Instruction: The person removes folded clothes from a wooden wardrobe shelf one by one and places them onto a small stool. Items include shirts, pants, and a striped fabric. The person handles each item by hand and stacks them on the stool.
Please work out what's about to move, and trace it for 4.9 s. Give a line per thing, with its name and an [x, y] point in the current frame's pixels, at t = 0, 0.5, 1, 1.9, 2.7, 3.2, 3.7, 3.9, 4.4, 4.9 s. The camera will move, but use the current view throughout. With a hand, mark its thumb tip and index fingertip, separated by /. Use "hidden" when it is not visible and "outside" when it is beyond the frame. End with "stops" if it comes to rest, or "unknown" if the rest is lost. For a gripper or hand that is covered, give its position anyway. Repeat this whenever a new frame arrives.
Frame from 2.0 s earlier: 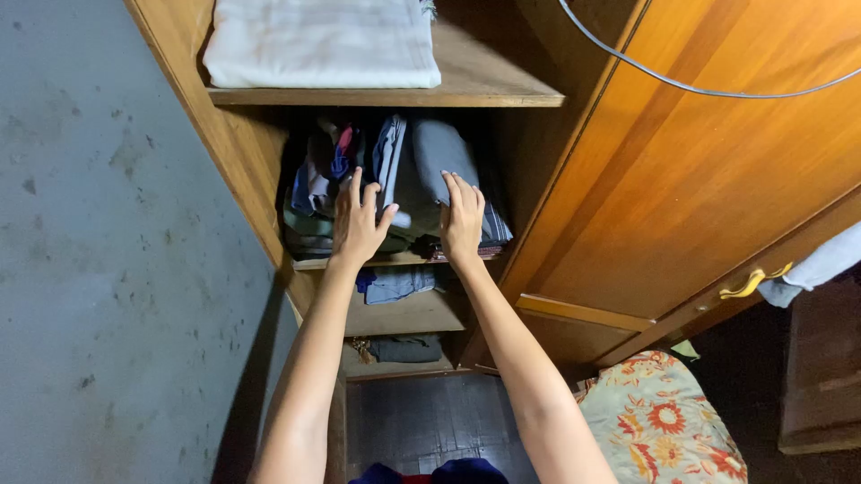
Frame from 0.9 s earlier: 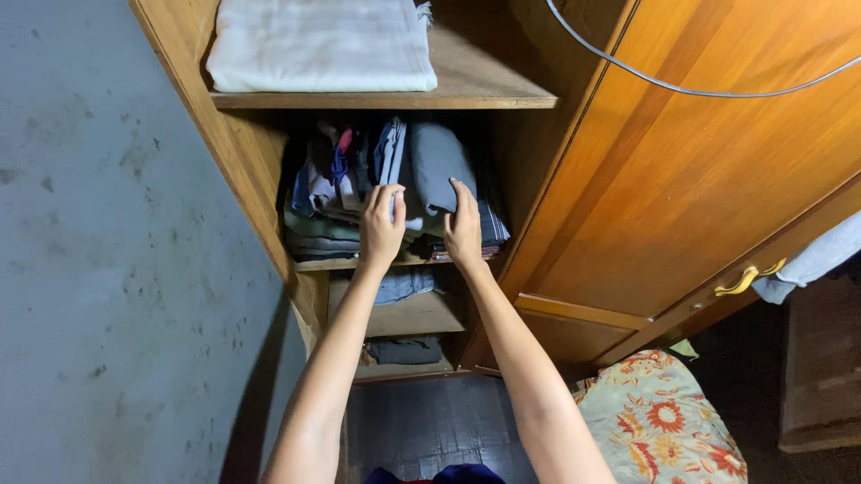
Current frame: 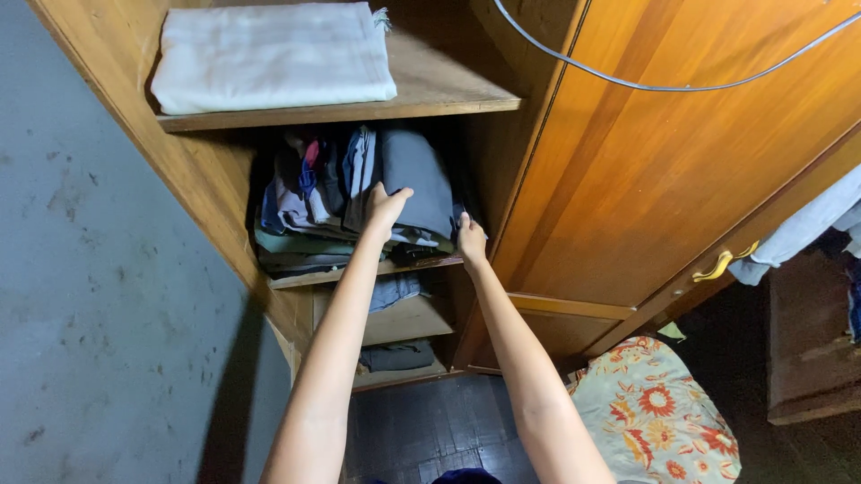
dark gray folded garment: [417, 186] [419, 189] [431, 188] [450, 246] [457, 288] [488, 324] [544, 345] [568, 356] [615, 374] [664, 400]
left hand: [414, 192]/[391, 190] [427, 180]/[402, 187] [432, 179]/[410, 175] [439, 238]/[424, 227] [441, 253]/[429, 260] [476, 294]/[466, 299] [535, 311]/[515, 309] [564, 322]/[539, 318] [619, 340]/[596, 336] [669, 362]/[647, 360]
right hand: [464, 213]/[460, 225] [453, 208]/[458, 222] [466, 202]/[460, 209] [478, 234]/[473, 249] [496, 257]/[497, 272] [518, 290]/[524, 300] [579, 319]/[583, 331] [607, 332]/[609, 343] [656, 356]/[652, 369] [709, 390]/[703, 400]

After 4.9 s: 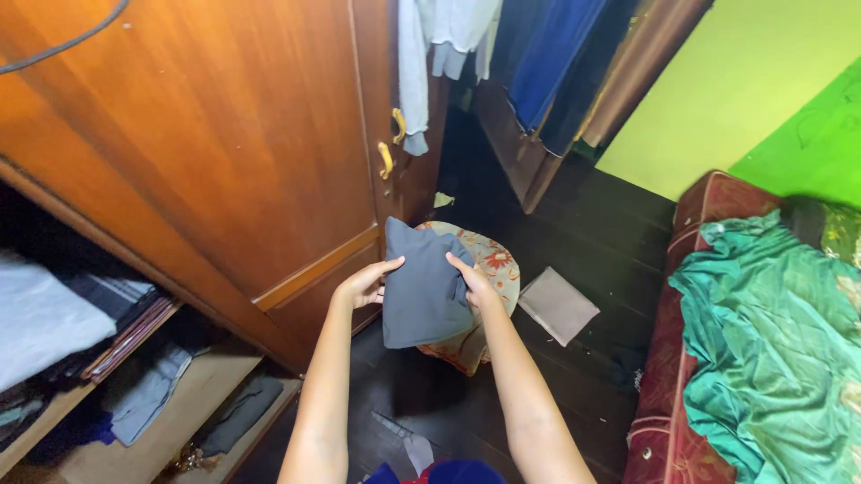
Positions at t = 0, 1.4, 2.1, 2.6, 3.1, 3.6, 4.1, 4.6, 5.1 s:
dark gray folded garment: [425, 286] [486, 298] [486, 303] [481, 305] [472, 299] [456, 310] stops
left hand: [404, 259]/[400, 264] [453, 294]/[446, 291] [456, 303]/[449, 301] [456, 306]/[449, 303] [448, 306]/[424, 299] [440, 311]/[420, 304] [438, 312]/[419, 303] [426, 315]/[412, 305] [386, 326]/[373, 321]
right hand: [445, 253]/[454, 260] [496, 290]/[501, 300] [492, 298]/[500, 308] [489, 304]/[493, 313] [488, 306]/[506, 308] [488, 315]/[501, 314] [489, 312]/[496, 311] [480, 306]/[496, 301] [450, 305]/[461, 296]

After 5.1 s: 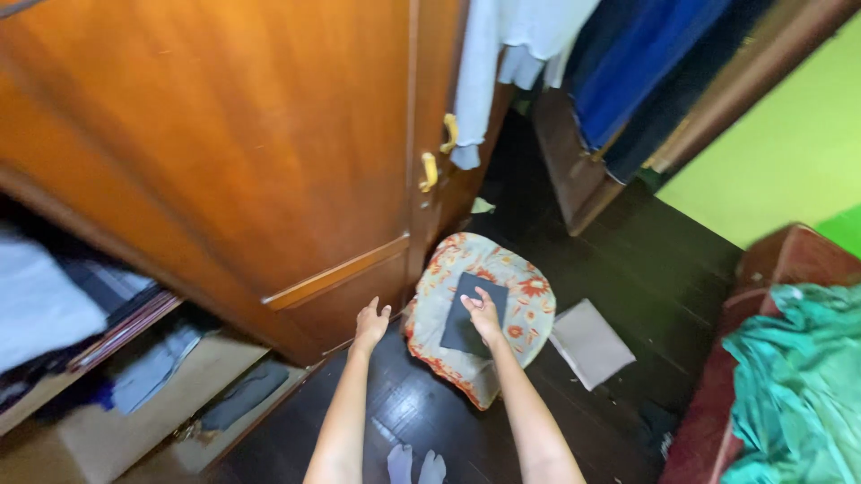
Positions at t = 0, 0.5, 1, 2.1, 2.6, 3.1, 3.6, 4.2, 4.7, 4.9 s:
clothes stack with light blue-gray top: [38, 302] [38, 302] [38, 302] [14, 257] [12, 245] [30, 248] [34, 245] [58, 259] [77, 274] [87, 275]
left hand: [388, 304]/[376, 296] [318, 323]/[308, 319] [247, 342]/[242, 344] [44, 324]/[53, 346] outside outside outside outside outside outside
right hand: [463, 295]/[477, 287] [387, 285]/[390, 280] [300, 302]/[302, 308] [100, 258]/[113, 265] [77, 236]/[99, 228] [73, 224]/[109, 227] [65, 228]/[115, 221] [59, 236]/[126, 235] [24, 245]/[124, 237] [15, 249]/[118, 239]

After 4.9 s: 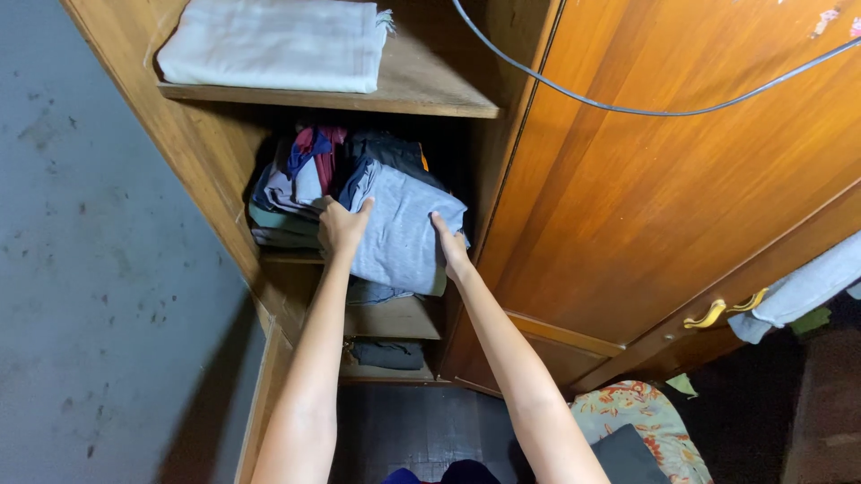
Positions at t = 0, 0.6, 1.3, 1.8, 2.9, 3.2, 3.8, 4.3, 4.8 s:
clothes stack with light blue-gray top: [402, 227] [410, 244] [421, 279] [426, 310] [483, 376] [546, 397] [634, 464] outside outside
left hand: [371, 201]/[335, 203] [382, 221]/[362, 238] [389, 262]/[367, 279] [397, 297]/[375, 314] [461, 350]/[432, 360] [527, 361]/[494, 361] [627, 417]/[585, 404] [683, 451]/[640, 425] [637, 440]/[607, 404]
right hand: [426, 202]/[451, 225] [425, 215]/[457, 234] [438, 259]/[468, 267] [448, 296]/[468, 298] [509, 362]/[526, 368] [581, 387]/[594, 402] [683, 469]/outside outside outside

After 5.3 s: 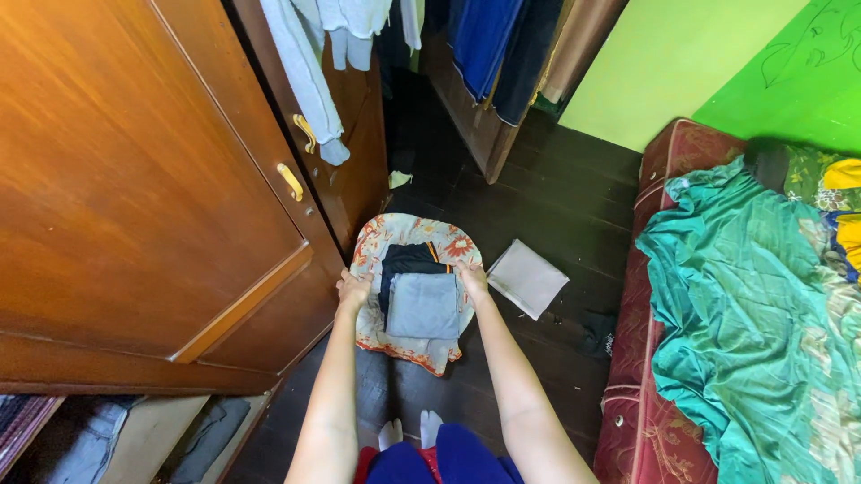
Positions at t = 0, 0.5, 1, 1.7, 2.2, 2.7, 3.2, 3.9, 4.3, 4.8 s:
left hand: [368, 270]/[345, 269] [350, 277]/[327, 278] [314, 291]/[290, 297] [236, 350]/[212, 362] [170, 406]/[151, 427] [100, 476]/outside outside outside outside outside
right hand: [452, 260]/[460, 270] [432, 256]/[439, 264] [400, 256]/[414, 261] [312, 282]/[329, 283] [238, 320]/[261, 313] [145, 381]/[178, 366] outside/[19, 398] outside outside outside

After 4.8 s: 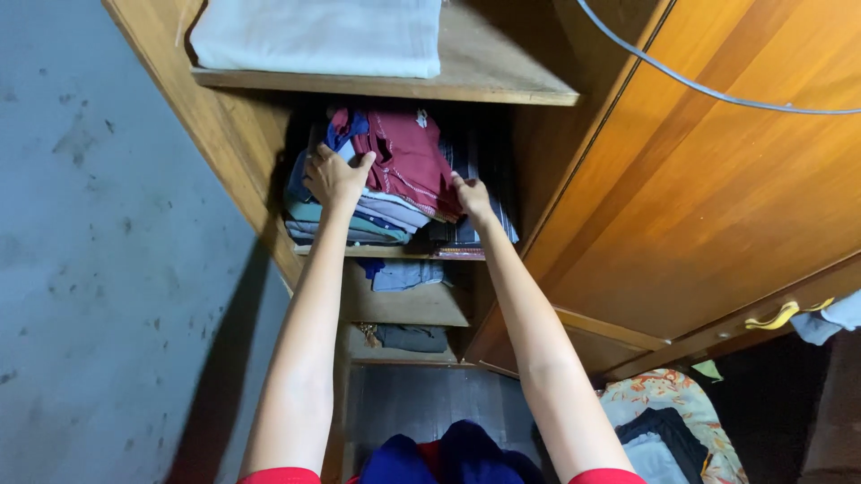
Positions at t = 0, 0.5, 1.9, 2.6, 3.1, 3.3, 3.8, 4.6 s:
clothes stack with maroon top: [404, 159] [392, 161] [402, 174] [400, 195] [416, 207] [416, 228] [437, 273] [459, 317]
left hand: [372, 155]/[323, 147] [372, 164]/[328, 160] [360, 160]/[339, 164] [372, 199]/[351, 197] [363, 170]/[352, 189] [373, 186]/[343, 206] [400, 262]/[376, 247] [418, 317]/[393, 301]
right hand: [450, 174]/[457, 184] [438, 174]/[456, 191] [462, 170]/[445, 194] [453, 171]/[430, 192] [465, 190]/[466, 202] [455, 218]/[467, 223] [490, 244]/[484, 260] [492, 300]/[494, 306]

